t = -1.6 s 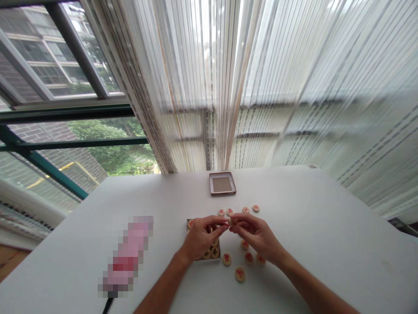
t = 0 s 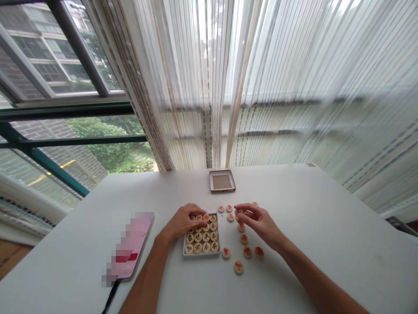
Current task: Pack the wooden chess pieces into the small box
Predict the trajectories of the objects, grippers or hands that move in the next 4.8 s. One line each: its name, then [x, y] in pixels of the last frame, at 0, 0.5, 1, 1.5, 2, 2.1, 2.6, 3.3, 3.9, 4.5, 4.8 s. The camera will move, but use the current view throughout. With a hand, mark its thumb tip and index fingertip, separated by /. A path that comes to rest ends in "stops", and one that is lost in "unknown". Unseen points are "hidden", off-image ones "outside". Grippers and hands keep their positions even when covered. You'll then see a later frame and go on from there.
round wooden chess piece with red character: [238, 213] [238, 210] [237, 212] [235, 215] [233, 223] [232, 225] [221, 228] [215, 229] stops
small square box of chess pieces: [202, 235] [202, 235] [204, 239] [203, 244] [203, 249] stops
left hand: [207, 223]/[208, 214] [209, 223]/[210, 214] [209, 226]/[210, 217] [211, 231]/[212, 221] [211, 230]/[211, 225] [210, 229]/[211, 226] [206, 235]/[208, 224] [208, 227]/[208, 225] [216, 223]/[212, 224] stops
right hand: [238, 216]/[234, 209] [238, 217]/[236, 207] [237, 219]/[236, 208] [236, 222]/[234, 211] [232, 227]/[232, 225] [231, 228]/[231, 227] [222, 229]/[219, 229] [218, 224]/[217, 227] [246, 202]/[245, 204] stops

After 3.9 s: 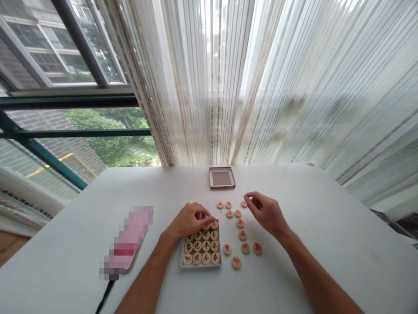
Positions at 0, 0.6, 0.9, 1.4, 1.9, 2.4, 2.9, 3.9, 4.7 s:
round wooden chess piece with red character: [244, 204] [244, 204] [244, 204] [244, 204] [244, 204] [244, 204] [244, 204] [244, 203] [231, 209]
left hand: [215, 219]/[211, 219] [215, 222]/[210, 222] [215, 219]/[210, 221] [209, 206]/[208, 216] [201, 208]/[198, 215] [195, 223]/[193, 222] [200, 204]/[196, 212] [209, 224]/[206, 221] [215, 213]/[213, 214]
right hand: [246, 199]/[245, 200] [246, 199]/[244, 202] [246, 200]/[244, 202] [239, 214]/[238, 218] [233, 226]/[232, 229] [238, 216]/[237, 220] [252, 202]/[249, 204] [245, 205]/[244, 206] [234, 215]/[230, 207]

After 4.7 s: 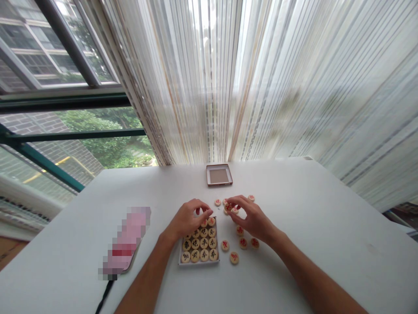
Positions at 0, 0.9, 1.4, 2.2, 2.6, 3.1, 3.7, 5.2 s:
round wooden chess piece with red character: [228, 206] [219, 211] [220, 212] [227, 208] [229, 205] [222, 208] stops
left hand: [212, 211]/[211, 212] [220, 218]/[219, 210] [219, 218]/[218, 210] [201, 213]/[202, 213] [208, 212]/[206, 215] [221, 215]/[220, 207] [221, 215]/[220, 209] [221, 214]/[224, 205]
right hand: [230, 212]/[226, 204] [225, 219]/[218, 209] [223, 220]/[219, 209] [229, 206]/[229, 204] [230, 207]/[226, 199] [225, 216]/[220, 203] [225, 217]/[217, 205] [226, 214]/[224, 209]

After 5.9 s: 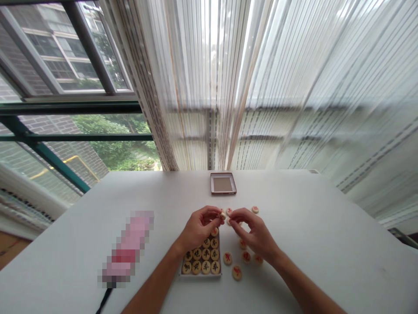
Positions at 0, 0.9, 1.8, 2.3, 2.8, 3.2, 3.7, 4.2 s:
round wooden chess piece with red character: [225, 217] [227, 221] [233, 218] [253, 206] [252, 208] [249, 232] [234, 277] [238, 286]
left hand: [223, 221]/[223, 214] [227, 225]/[227, 218] [212, 215]/[212, 218] [219, 236]/[212, 225] [208, 219]/[205, 222] [190, 247]/[191, 238] [233, 284]/[232, 272] [236, 293]/[234, 283]
right hand: [232, 223]/[229, 218] [228, 225]/[227, 220] [236, 219]/[232, 215] [256, 204]/[254, 200] [254, 209]/[252, 205] [251, 237]/[246, 228] [244, 288]/[233, 271] [245, 294]/[235, 279]

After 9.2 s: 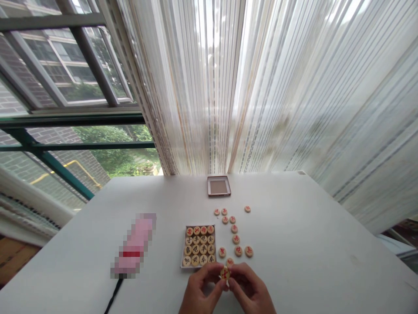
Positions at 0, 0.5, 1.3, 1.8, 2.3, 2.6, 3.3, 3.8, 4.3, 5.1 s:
round wooden chess piece with red character: [225, 273] [192, 252] [184, 236] [188, 234] [192, 233] [199, 230] [191, 241] [187, 245] [188, 242] [189, 240]
left hand: [227, 280]/[225, 268] [193, 248]/[190, 246] [186, 236]/[184, 234] [189, 237]/[189, 228] [193, 234]/[194, 230] [203, 235]/[203, 226] [191, 242]/[194, 234] [187, 250]/[187, 244] [187, 247]/[189, 240] [188, 243]/[188, 239]

